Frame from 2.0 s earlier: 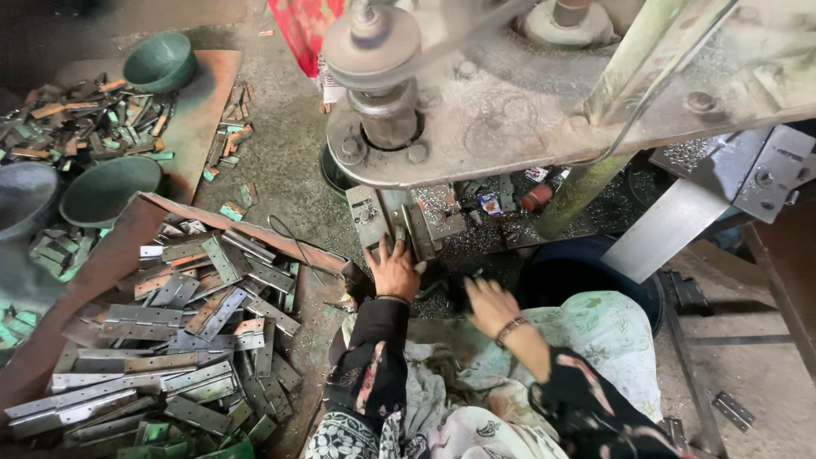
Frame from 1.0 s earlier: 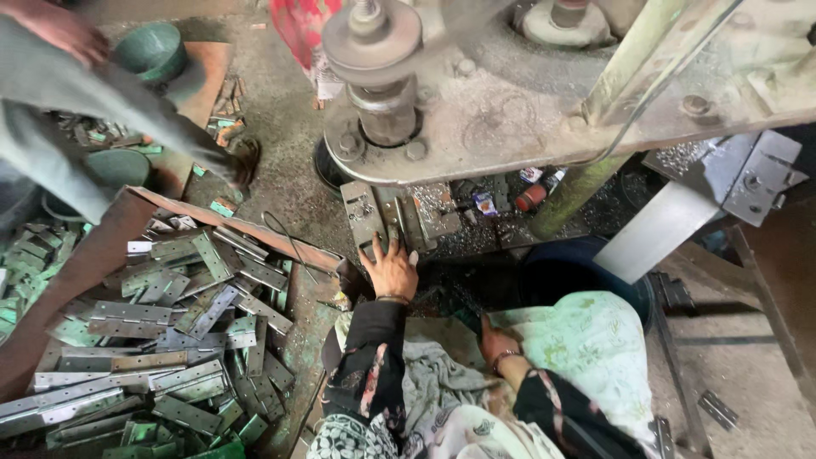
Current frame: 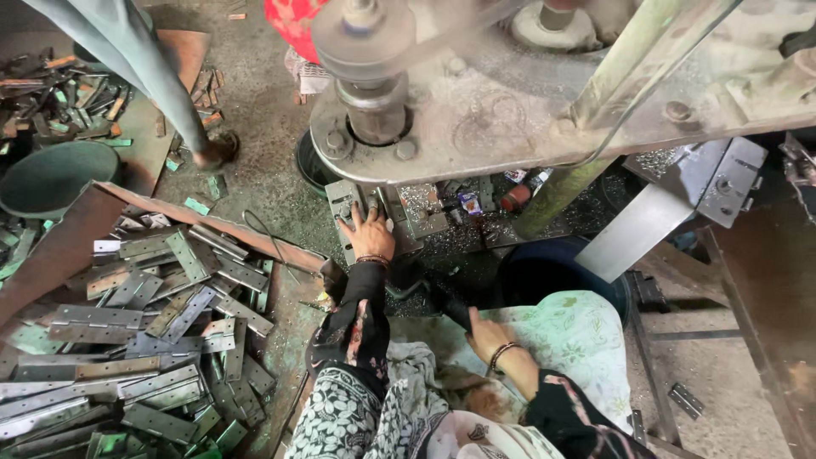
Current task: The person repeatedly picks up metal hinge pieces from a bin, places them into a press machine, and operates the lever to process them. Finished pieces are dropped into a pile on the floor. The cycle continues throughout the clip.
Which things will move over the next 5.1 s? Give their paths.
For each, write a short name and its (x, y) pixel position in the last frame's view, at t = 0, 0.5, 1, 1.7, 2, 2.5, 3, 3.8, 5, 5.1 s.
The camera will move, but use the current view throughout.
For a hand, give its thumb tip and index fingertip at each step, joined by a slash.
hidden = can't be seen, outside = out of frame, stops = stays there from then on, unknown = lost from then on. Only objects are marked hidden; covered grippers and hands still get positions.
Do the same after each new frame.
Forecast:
dark wrapped machine lever: (451, 306) (451, 304) (443, 310) (439, 286) (433, 283) (436, 290) (459, 310) (423, 276) (433, 293) (434, 295)
steel hinge: (381, 205) (375, 200) (373, 187) (366, 178) (366, 178) (366, 178) (366, 178) (366, 178) hidden hidden
steel hinge: hidden hidden hidden hidden (174, 345) (187, 339) (385, 265) (384, 226) (374, 201) (374, 202)
left hand: (384, 222)/(382, 204) (376, 208)/(374, 199) (375, 225)/(371, 213) (196, 353)/(180, 345) (168, 344)/(169, 334) (184, 328)/(160, 306) (359, 248)/(342, 211) (395, 256)/(380, 243) (381, 223)/(377, 221) (381, 226)/(378, 221)
right hand: (468, 335)/(471, 307) (459, 332)/(464, 309) (451, 328)/(459, 301) (454, 307)/(458, 278) (451, 308)/(452, 277) (451, 314)/(457, 289) (401, 280)/(400, 268) (415, 273)/(420, 253) (441, 307)/(449, 280) (441, 310)/(446, 280)

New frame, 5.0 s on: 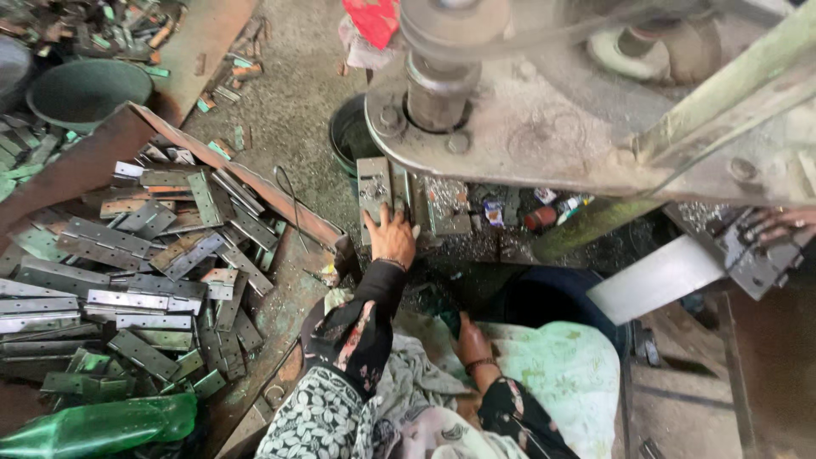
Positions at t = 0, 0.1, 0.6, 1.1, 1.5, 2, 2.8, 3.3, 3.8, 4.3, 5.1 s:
dark wrapped machine lever: (445, 309) (446, 311) (447, 308) (450, 308) (445, 309) (450, 311) (460, 328) (452, 318) (444, 309) stops
steel hinge: (408, 199) (408, 200) (411, 191) (405, 185) (405, 184) (413, 225) (442, 235) (410, 228) (408, 212) (404, 203) (409, 192)
left hand: (410, 224)/(405, 220) (410, 227)/(406, 221) (408, 206)/(409, 196) (405, 189)/(402, 184) (405, 185)/(403, 181) (416, 265)/(402, 254) (405, 235)/(411, 217) (416, 267)/(407, 242) (414, 248)/(406, 236) (407, 232)/(401, 223) (406, 209)/(405, 200)
right hand: (450, 325)/(464, 298) (449, 328)/(462, 297) (449, 324)/(464, 300) (445, 330)/(461, 315) (445, 325)/(458, 303) (453, 334)/(465, 322) (450, 253)/(458, 241) (436, 279)/(425, 252) (448, 330)/(456, 296) (446, 335)/(458, 310) (445, 327)/(459, 297)

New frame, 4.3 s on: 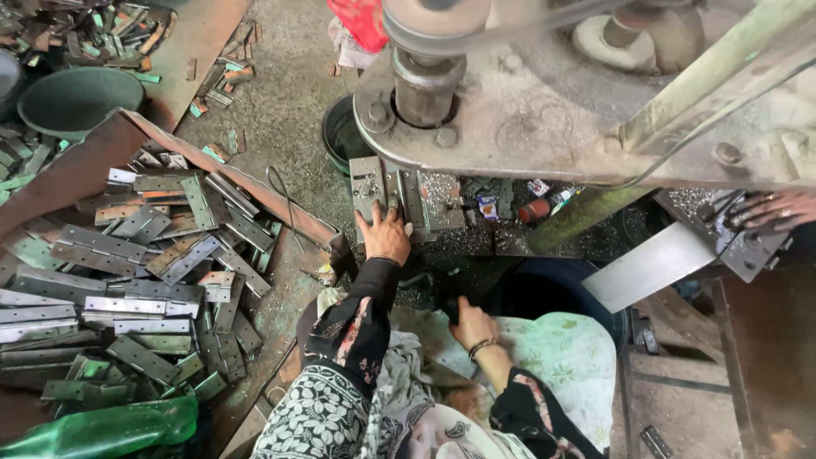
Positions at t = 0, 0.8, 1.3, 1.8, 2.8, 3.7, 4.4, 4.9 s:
dark wrapped machine lever: (446, 298) (443, 302) (444, 301) (437, 304) (433, 285) (430, 285) (444, 301) (447, 301)
steel hinge: (400, 198) (404, 186) (398, 173) (395, 164) stops
steel hinge: hidden hidden hidden hidden hidden (184, 285) (387, 216) (404, 219)
left hand: (404, 225)/(398, 216) (401, 202)/(400, 193) (399, 182)/(395, 177) (390, 216)/(376, 203) (144, 293)/(125, 279) (194, 285)/(162, 276) (414, 262)/(394, 231) (420, 259)/(411, 240)
right hand: (445, 325)/(456, 300) (444, 317)/(457, 288) (442, 324)/(453, 295) (441, 316)/(454, 286) (447, 307)/(457, 284) (445, 307)/(454, 285) (449, 323)/(458, 298) (450, 324)/(459, 298)

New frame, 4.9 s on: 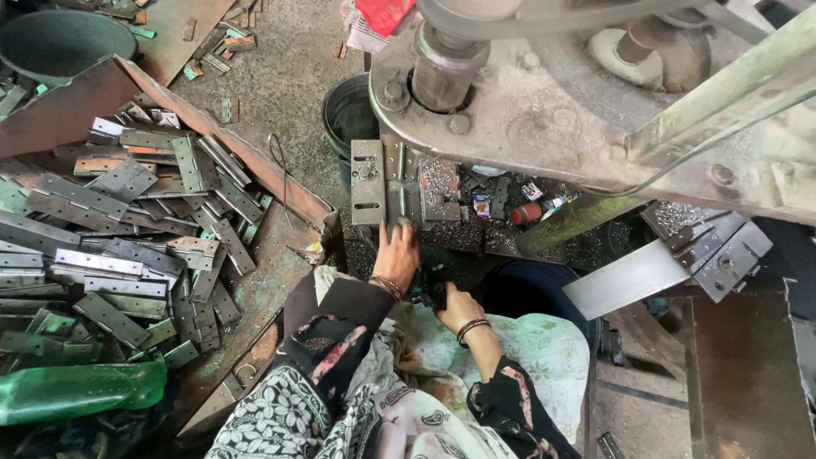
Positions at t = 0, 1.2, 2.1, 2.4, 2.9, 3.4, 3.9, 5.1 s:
dark wrapped machine lever: (436, 289) (430, 297) (427, 299) (435, 293) (429, 297) (425, 292) (434, 293) (443, 308)
steel hinge: (403, 205) (403, 178) (400, 181) (404, 171) (402, 165) (401, 163) (400, 181) (420, 215)
left hand: (415, 245)/(407, 226) (403, 205)/(393, 202) (403, 208)/(395, 204) (399, 196)/(396, 193) (397, 188)/(396, 183) (398, 165)/(394, 165) (401, 209)/(393, 205) (374, 202)/(359, 182)
right hand: (435, 313)/(447, 289) (433, 311)/(444, 284) (425, 309)/(440, 279) (426, 316)/(439, 293) (425, 310)/(440, 282) (422, 308)/(438, 279) (430, 317)/(442, 298) (439, 239)/(443, 223)

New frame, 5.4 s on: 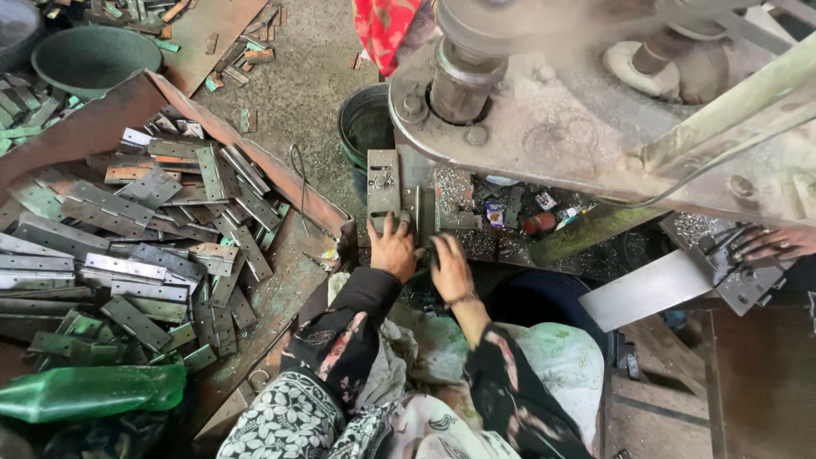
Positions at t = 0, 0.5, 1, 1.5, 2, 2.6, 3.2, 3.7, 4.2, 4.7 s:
dark wrapped machine lever: (453, 311) (442, 304) (448, 307) (450, 303) (444, 308) (440, 303) (438, 284) (439, 284) (438, 287) (443, 297)
steel hinge: (418, 214) (419, 202) (417, 189) (418, 184) (420, 174) (417, 167) (411, 157) stops
steel hinge: hidden hidden hidden hidden hidden hidden hidden hidden (219, 275) (326, 237)
left hand: (424, 251)/(407, 233) (425, 236)/(413, 219) (420, 215)/(409, 209) (417, 210)/(414, 202) (415, 202)/(415, 191) (417, 192)/(410, 187) (274, 257)/(252, 243) (207, 262)/(204, 255) (216, 283)/(201, 261) (304, 244)/(288, 217)
right hand: (442, 265)/(440, 241) (440, 320)/(454, 290) (443, 326)/(457, 301) (443, 323)/(454, 300) (440, 320)/(457, 290) (437, 316)/(453, 289) (449, 313)/(462, 289) (449, 309)/(462, 289) (448, 313)/(461, 293) (445, 320)/(458, 299)

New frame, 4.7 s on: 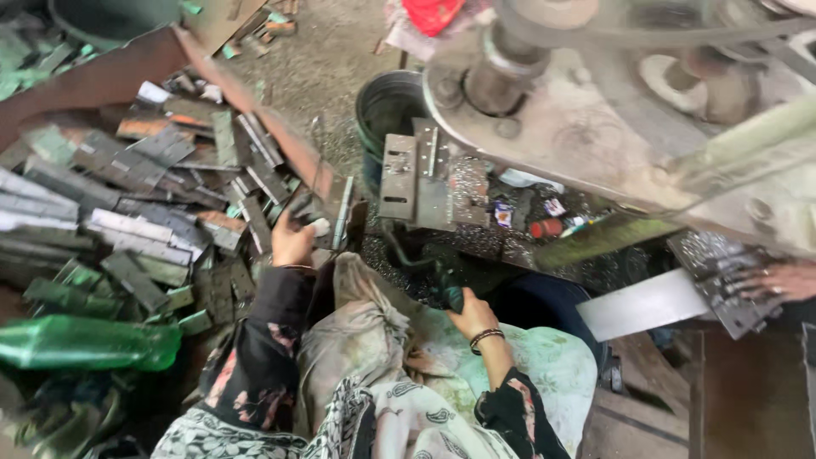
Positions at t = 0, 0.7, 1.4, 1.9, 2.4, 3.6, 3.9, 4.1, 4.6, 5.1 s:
dark wrapped machine lever: (447, 288) (452, 292) (443, 297) (443, 295) (448, 296) (448, 294) (450, 296) (450, 298) (455, 311) (455, 311)
steel hinge: (340, 214) (435, 206) (433, 190) (433, 177) (436, 163) (432, 155) (431, 204) (431, 215) (447, 233) (430, 206)
left hand: (318, 219)/(306, 190) (438, 236)/(430, 214) (431, 225)/(421, 216) (427, 210)/(422, 199) (433, 186)/(428, 181) (430, 168)/(425, 164) (427, 239)/(421, 223) (425, 253)/(421, 241) (422, 216)/(424, 204) (428, 236)/(420, 215)
right hand: (446, 311)/(461, 292) (445, 312)/(462, 295) (435, 310)/(456, 280) (437, 307)/(456, 281) (439, 308)/(455, 284) (440, 311)/(458, 286) (444, 316)/(459, 301) (446, 314)/(462, 297) (456, 250)/(466, 236) (452, 250)/(449, 224)

